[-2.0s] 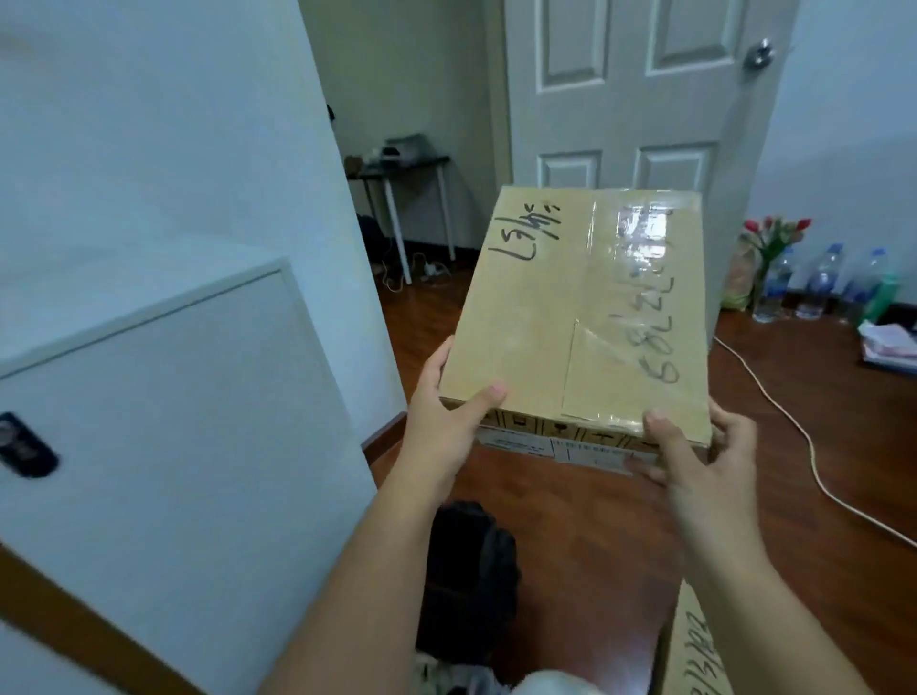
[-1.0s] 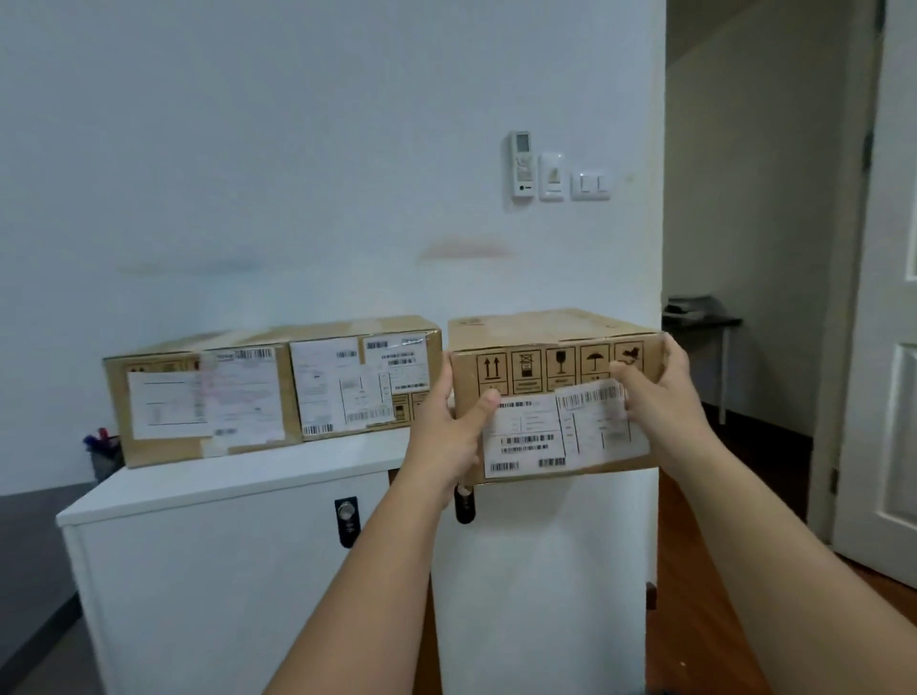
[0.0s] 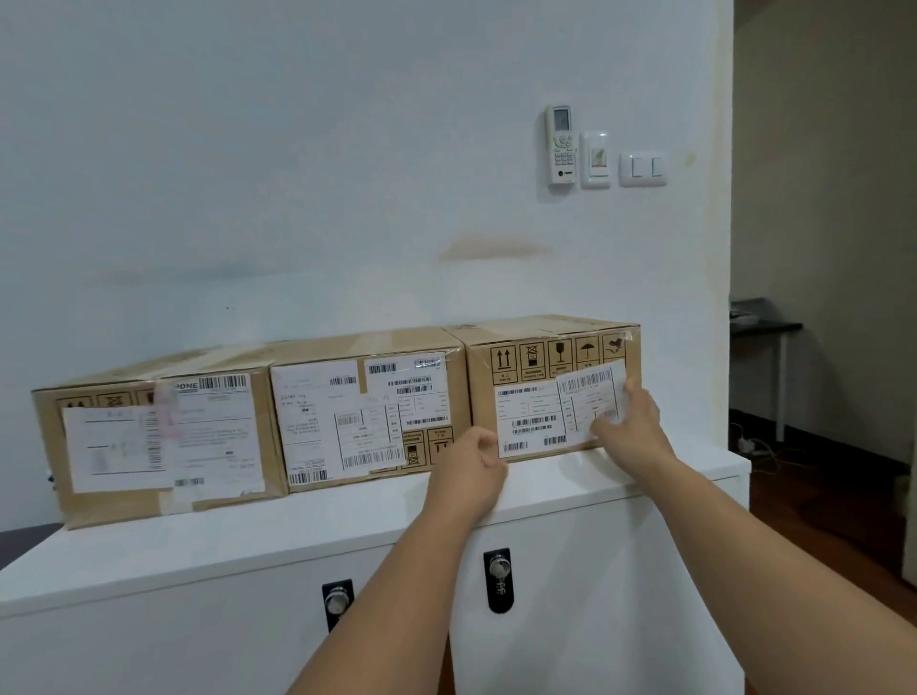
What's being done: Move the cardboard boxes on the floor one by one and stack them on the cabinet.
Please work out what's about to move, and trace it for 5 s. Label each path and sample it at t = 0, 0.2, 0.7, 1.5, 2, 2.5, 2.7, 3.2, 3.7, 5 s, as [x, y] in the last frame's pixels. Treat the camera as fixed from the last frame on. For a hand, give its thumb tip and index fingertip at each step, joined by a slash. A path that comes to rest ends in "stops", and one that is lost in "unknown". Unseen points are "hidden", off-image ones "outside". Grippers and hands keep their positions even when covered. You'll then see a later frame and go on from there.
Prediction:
cardboard box marked 48/57: hidden hidden hidden hidden hidden hidden hidden hidden outside [47, 294]
left hand: [501, 463]/[498, 438] [501, 466]/[483, 424] [591, 503]/[612, 499] unknown
right hand: [597, 424]/[616, 382] [589, 424]/[602, 387] [674, 483]/[663, 457] unknown

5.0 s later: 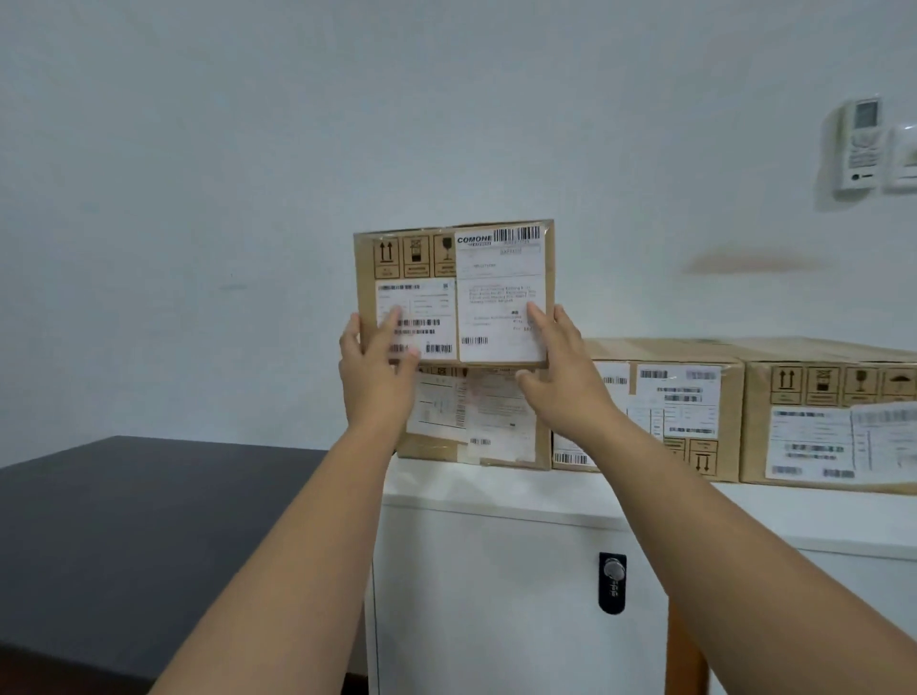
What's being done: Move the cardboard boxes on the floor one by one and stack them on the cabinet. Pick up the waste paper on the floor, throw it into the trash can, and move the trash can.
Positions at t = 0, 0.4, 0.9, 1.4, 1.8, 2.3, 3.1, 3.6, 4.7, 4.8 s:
left hand: [412, 350]/[399, 305] [424, 378]/[404, 337] [419, 379]/[411, 339] [432, 389]/[394, 342] [525, 488]/[518, 442] outside outside outside outside outside
right hand: [519, 371]/[531, 302] [537, 364]/[544, 314] [517, 361]/[539, 319] [516, 383]/[539, 325] [577, 489]/[582, 429] outside outside outside outside outside

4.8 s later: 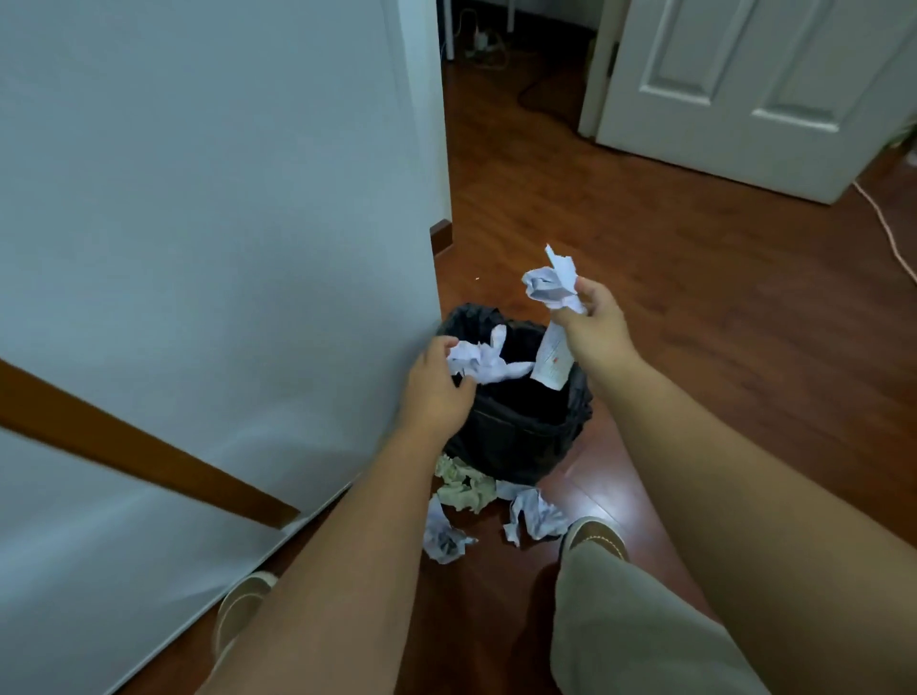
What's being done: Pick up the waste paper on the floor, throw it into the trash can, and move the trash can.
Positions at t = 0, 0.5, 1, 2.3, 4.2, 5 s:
small crumpled white paper: [487, 360] [484, 386] [484, 386] hidden hidden hidden
long crumpled white paper: [555, 312] [530, 378] [530, 378] hidden hidden hidden
crumpled white printed paper: [444, 535] [444, 535] [435, 530] [488, 360] [488, 360] hidden
large crumpled white paper: [532, 513] [531, 511] [530, 509] [553, 301] [501, 385] [501, 385]
small crumpled pale green paper: [451, 471] [451, 471] [451, 471] [451, 471] [419, 537] [461, 338]
large crumpled pale green paper: [468, 492] [468, 492] [468, 492] [468, 492] [458, 514] [513, 330]
left hand: [468, 373]/[458, 343] [437, 515]/[434, 488] [434, 578]/[459, 559] [424, 428]/[430, 427] [407, 537]/[412, 516] [452, 344]/[450, 303]
right hand: [550, 304]/[568, 279] [498, 503]/[492, 506] [528, 543]/[523, 531] [575, 353]/[563, 344] [465, 521]/[466, 518] [516, 337]/[516, 333]

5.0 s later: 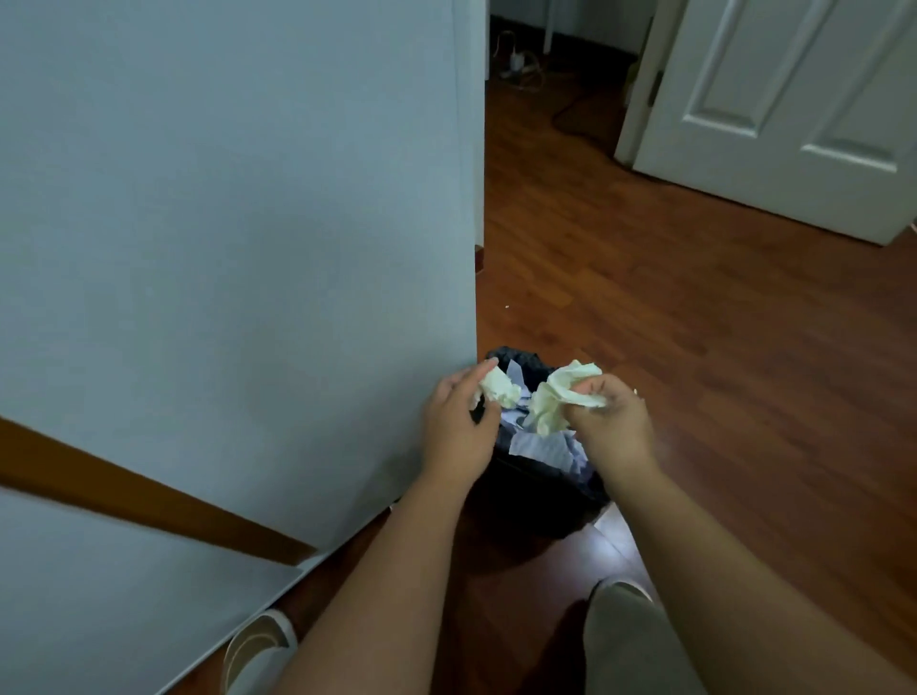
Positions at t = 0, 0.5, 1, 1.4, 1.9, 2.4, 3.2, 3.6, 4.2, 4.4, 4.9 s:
trash can with black liner: [542, 451] [542, 451] [542, 451] [542, 451] [542, 451] [536, 437] [433, 624] outside outside outside outside
small crumpled pale green paper: [500, 387] [492, 430] [492, 430] [492, 430] [492, 430] hidden hidden hidden hidden hidden hidden
large crumpled pale green paper: [563, 394] [546, 393] [535, 411] [533, 415] [534, 403] hidden hidden hidden hidden hidden hidden
crumpled pale green paper scrap: [410, 502] [410, 502] [410, 502] [410, 509] [426, 432] outside stops
left hand: [495, 401]/[495, 357] [406, 516]/[398, 491] [423, 547]/[430, 522] [431, 558]/[410, 529] [436, 481]/[435, 440] [499, 475]/[512, 442] outside/[407, 694] outside outside outside outside
right hand: [564, 401]/[567, 399] [540, 418]/[559, 388] [492, 445]/[481, 413] [499, 456]/[484, 423] [503, 433]/[489, 400] [591, 444]/[596, 402] [513, 593]/[508, 592] outside/[283, 662] outside outside outside

